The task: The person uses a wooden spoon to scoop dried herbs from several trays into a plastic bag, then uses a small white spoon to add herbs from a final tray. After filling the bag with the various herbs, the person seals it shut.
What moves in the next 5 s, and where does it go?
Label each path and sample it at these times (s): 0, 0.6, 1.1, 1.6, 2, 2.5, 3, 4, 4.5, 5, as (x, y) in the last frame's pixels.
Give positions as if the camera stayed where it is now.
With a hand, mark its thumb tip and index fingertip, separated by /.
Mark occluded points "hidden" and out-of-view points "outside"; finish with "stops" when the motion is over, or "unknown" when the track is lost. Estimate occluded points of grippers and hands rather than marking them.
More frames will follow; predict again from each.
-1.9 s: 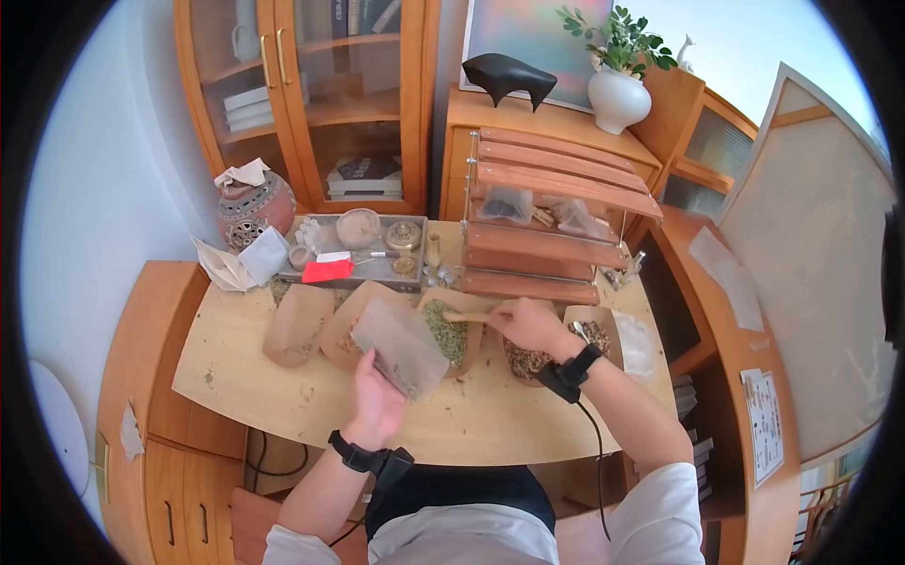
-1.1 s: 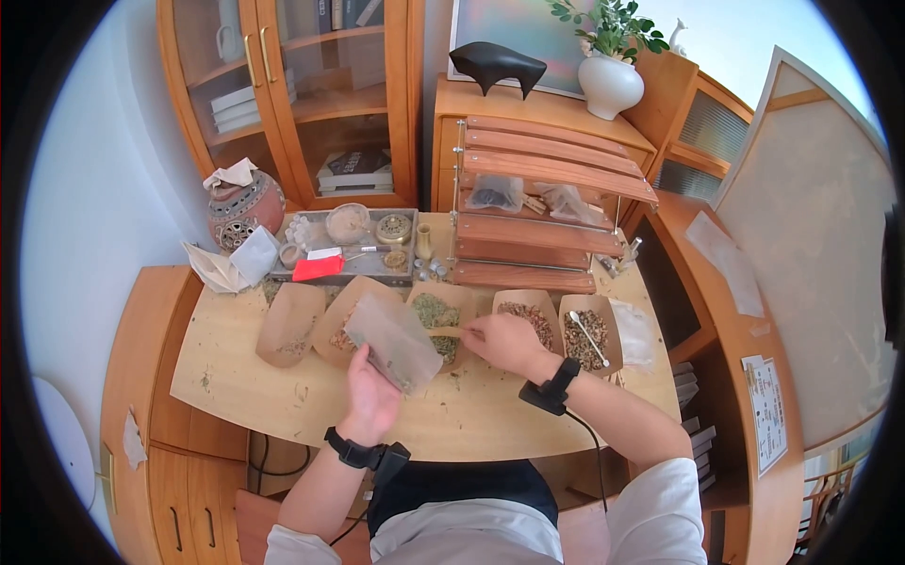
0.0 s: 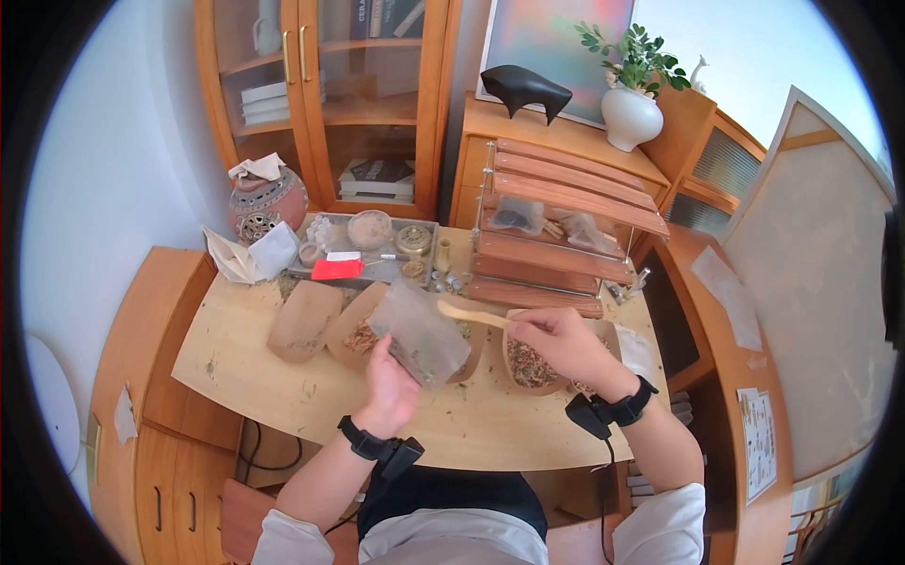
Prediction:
translucent herb bag: (420, 333) (401, 345) (385, 355) (389, 355) (386, 355) (386, 348) (412, 328) (379, 346) stops
wooden tongs-like spoon: (475, 316) (455, 341) (471, 340) (479, 340) (455, 343) (462, 333) (468, 302) (445, 330) (477, 326) (450, 340)
right hand: (514, 326)/(511, 325) (475, 347)/(478, 349) (491, 343)/(493, 342) (501, 337)/(507, 345) (477, 353)/(482, 356) (487, 341)/(483, 350) (507, 318)/(496, 328) (462, 335)/(463, 335) (499, 321)/(504, 326) (470, 347)/(473, 351)

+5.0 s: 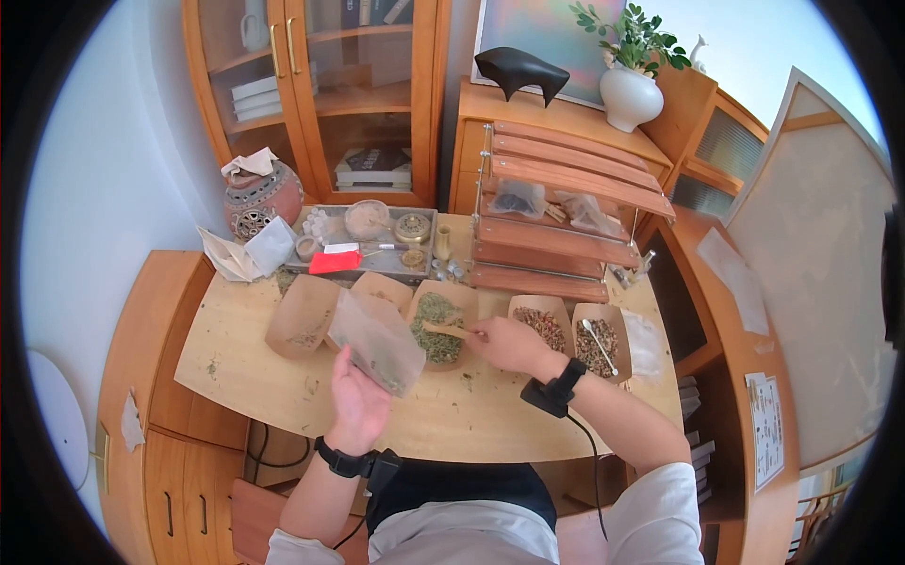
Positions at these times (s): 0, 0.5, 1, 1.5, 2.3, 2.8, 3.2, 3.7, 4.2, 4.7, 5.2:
translucent herb bag: (376, 342) (377, 342) (392, 326) (384, 341) (371, 365) (375, 371) (374, 369) (373, 368) (385, 329) (410, 316) (385, 345)
wooden tongs-like spoon: (451, 331) (450, 331) (472, 295) (456, 313) (458, 325) (470, 314) (466, 322) (447, 329) (465, 299) (457, 302) (470, 315)
left hand: (349, 345)/(372, 326) (349, 343)/(373, 324) (362, 326)/(387, 310) unknown
right hand: (472, 337)/(475, 342) (472, 338)/(472, 338) (504, 309)/(495, 314) (497, 324)/(495, 317) (479, 327)/(481, 326) (496, 313)/(499, 315) (488, 319)/(496, 326) (470, 334)/(472, 340) (498, 310)/(489, 321) (490, 311)/(487, 309) (506, 326)/(507, 324)

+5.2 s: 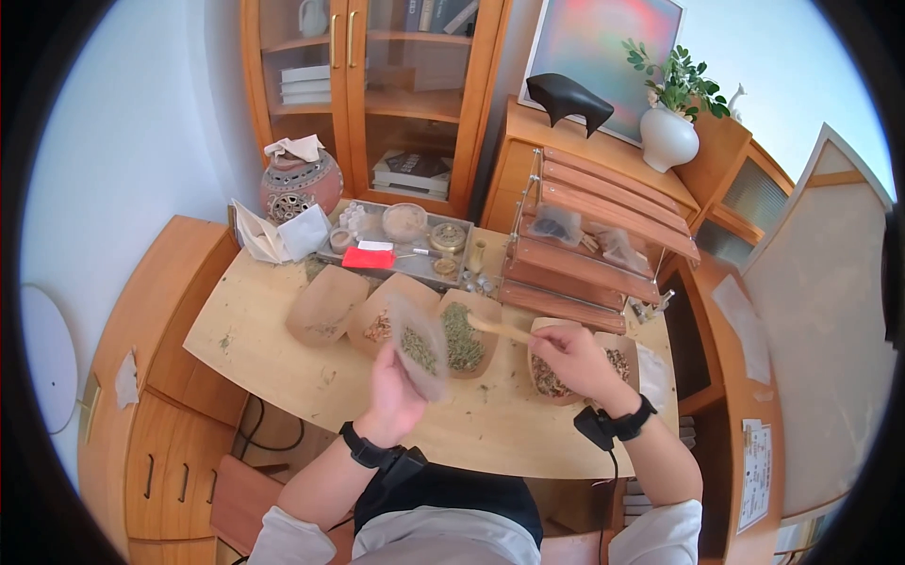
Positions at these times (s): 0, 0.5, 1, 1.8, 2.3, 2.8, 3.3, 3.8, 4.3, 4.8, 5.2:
translucent herb bag: (416, 346) (419, 360) (406, 388) (408, 397) (408, 395) (410, 370) (437, 333) (425, 314) (425, 265) (429, 286) (429, 291)
wooden tongs-like spoon: (502, 329) (495, 341) (511, 344) (508, 350) (474, 351) (484, 337) (490, 319) (515, 325) (479, 348) (487, 339) (493, 340)
left hand: (395, 339)/(424, 328) (389, 344)/(419, 331) (382, 384)/(405, 368) (384, 392)/(407, 380) (384, 391)/(406, 378) (384, 373)/(405, 355) (405, 333)/(430, 322) (394, 311)/(420, 301) (398, 265)/(417, 255) (401, 282)/(424, 277) (401, 287)/(422, 281)
right hand: (536, 343)/(535, 342) (516, 354)/(519, 354) (531, 352)/(533, 352) (532, 352)/(539, 359) (491, 364)/(494, 363) (508, 351)/(500, 359) (525, 342)/(517, 343) (545, 344)/(542, 342) (499, 363)/(498, 355) (500, 344)/(501, 338) (510, 347)/(512, 354)

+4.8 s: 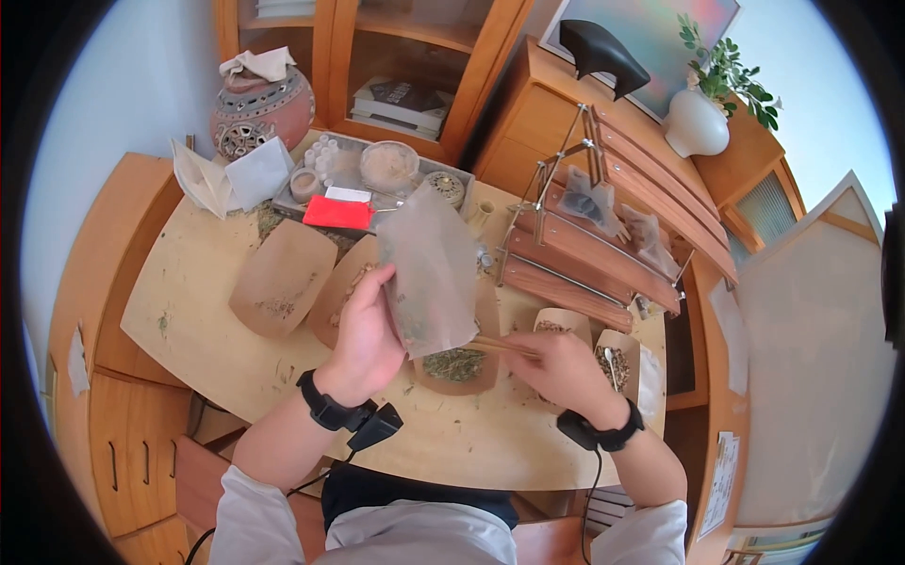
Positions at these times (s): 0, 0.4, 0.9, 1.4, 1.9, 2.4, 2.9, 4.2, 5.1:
translucent herb bag: (427, 271) (425, 276) (424, 270) (421, 271) (441, 286) (408, 261) (409, 260) (418, 266) (424, 273)
wooden tongs-like spoon: (495, 345) (497, 339) (471, 342) (519, 316) (508, 301) (480, 335) (509, 357) (506, 322) (527, 294)
left hand: (388, 265)/(419, 256) (386, 269)/(414, 259) (382, 266)/(408, 253) (385, 267)/(412, 254) (405, 275)/(433, 264) (368, 262)/(399, 245) (370, 261)/(400, 246) (378, 265)/(406, 251) (387, 269)/(415, 253)
right hand: (513, 354)/(511, 343) (521, 353)/(518, 358) (487, 358)/(489, 350) (554, 346)/(545, 348) (542, 328)/(539, 320) (515, 352)/(513, 346) (548, 366)/(546, 371) (542, 349)/(527, 352) (565, 330)/(557, 326)

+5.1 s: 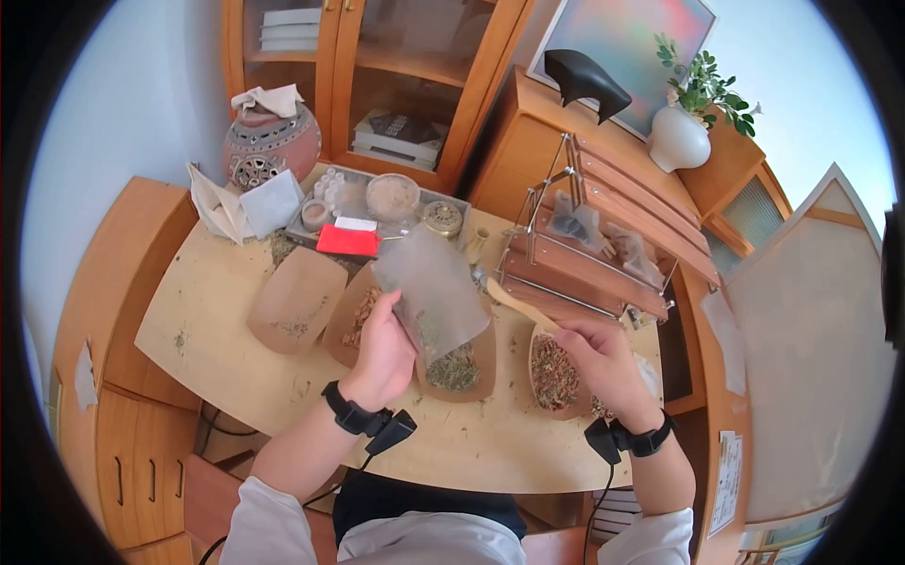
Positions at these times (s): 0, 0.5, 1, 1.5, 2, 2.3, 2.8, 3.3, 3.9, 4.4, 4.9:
translucent herb bag: (430, 292) (423, 286) (415, 280) (416, 280) (414, 279) (413, 279) (413, 278) (413, 278) (415, 280) (431, 293) (428, 291)
wooden tongs-like spoon: (522, 307) (476, 344) (481, 350) (482, 353) (471, 359) (479, 361) (497, 351) (466, 350) (489, 338) (504, 287) (512, 299)
right hand: (556, 336)/(550, 334) (498, 354)/(498, 342) (519, 353)/(517, 352) (515, 362)/(513, 372) (501, 383)/(500, 372) (503, 385)/(503, 373) (522, 364)/(522, 368) (483, 369)/(489, 366) (523, 359)/(510, 364) (546, 318)/(530, 323) (550, 329)/(547, 323)

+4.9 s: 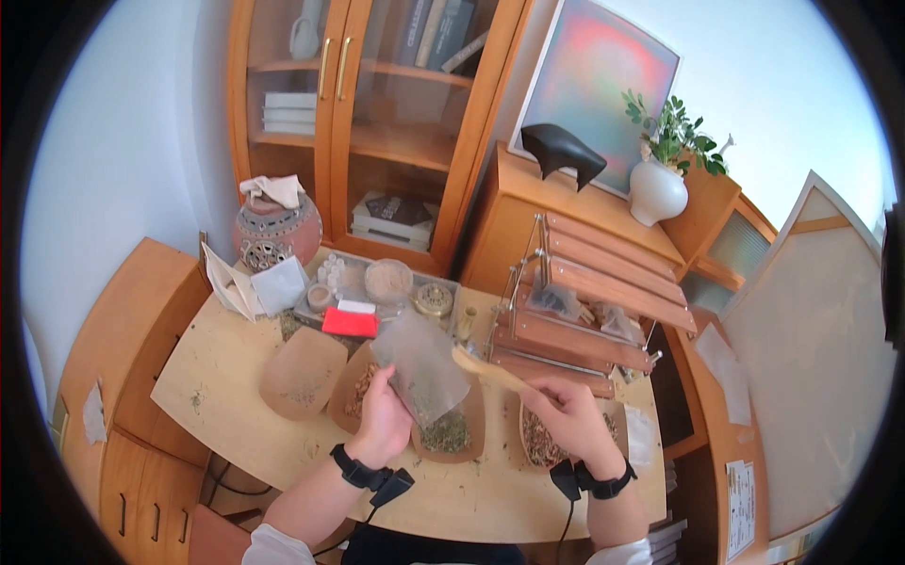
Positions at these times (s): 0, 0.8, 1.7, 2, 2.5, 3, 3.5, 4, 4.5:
translucent herb bag: (420, 367) (403, 362) (401, 356) (400, 357) (406, 362) (417, 367) stops
wooden tongs-like spoon: (491, 371) (490, 385) (476, 393) (466, 408) (495, 417) (502, 428) (495, 419) (501, 415) (520, 421)
left hand: (394, 365)/(413, 352) (386, 365)/(408, 355) (379, 360)/(399, 344) (374, 358)/(395, 343) (379, 360)/(403, 348) (390, 366)/(412, 352) (388, 363)/(409, 351) (392, 365)/(412, 353) (394, 366)/(416, 353)
right hand: (525, 395)/(524, 389) (524, 402)/(523, 399) (509, 402)/(507, 397) (494, 417)/(496, 412) (517, 429)/(520, 426) (530, 439)/(529, 435) (517, 429)/(519, 428) (529, 418)/(527, 413) (547, 426)/(548, 427)

